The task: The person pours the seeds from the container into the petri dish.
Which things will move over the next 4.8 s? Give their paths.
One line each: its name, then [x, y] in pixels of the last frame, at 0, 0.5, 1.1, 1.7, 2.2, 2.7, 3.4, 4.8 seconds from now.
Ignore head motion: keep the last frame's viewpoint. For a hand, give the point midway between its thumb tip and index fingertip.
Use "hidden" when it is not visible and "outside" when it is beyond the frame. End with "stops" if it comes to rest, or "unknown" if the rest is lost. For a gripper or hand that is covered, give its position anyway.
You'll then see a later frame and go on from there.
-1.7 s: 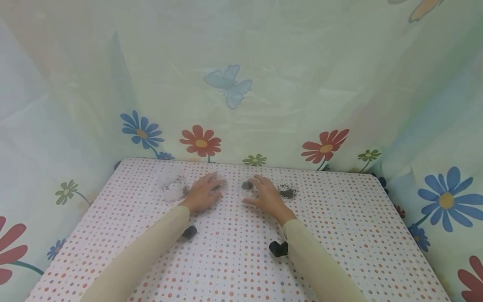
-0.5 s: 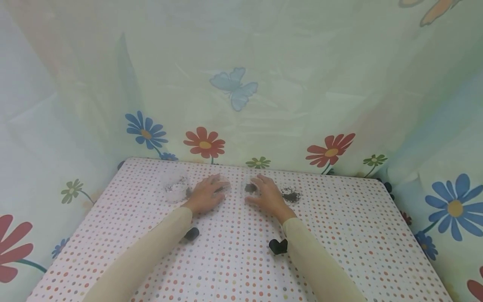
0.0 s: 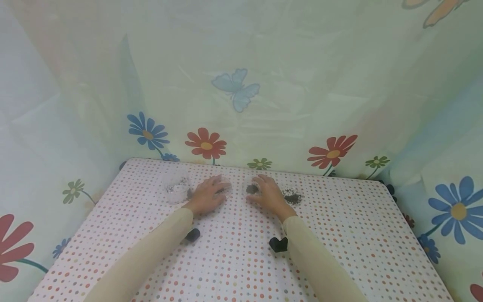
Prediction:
right hand: [260, 187] [260, 188] [261, 188] [263, 187] [269, 188] [275, 192] [282, 196] [296, 209]

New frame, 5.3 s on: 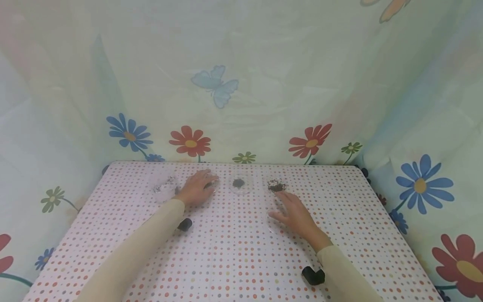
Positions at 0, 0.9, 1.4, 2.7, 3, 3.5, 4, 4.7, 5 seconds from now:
clear petri dish lid: [279, 221] [279, 221] [279, 221] [281, 213] [281, 211] [281, 208] [281, 205] [279, 198] [279, 197]
right hand: [283, 203] [284, 215] [283, 219] [285, 212] [286, 210] [286, 207] [287, 204] [287, 197] [286, 195]

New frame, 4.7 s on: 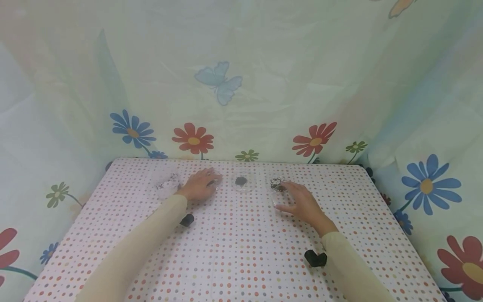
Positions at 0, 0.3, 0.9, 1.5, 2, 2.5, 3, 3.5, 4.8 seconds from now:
clear petri dish lid: [282, 197] [282, 195] [281, 191] [280, 190] [280, 189] [279, 187] [279, 186] [279, 184] [277, 180]
right hand: [290, 196] [289, 194] [288, 191] [287, 190] [286, 188] [286, 187] [285, 186] [284, 183] [281, 178]

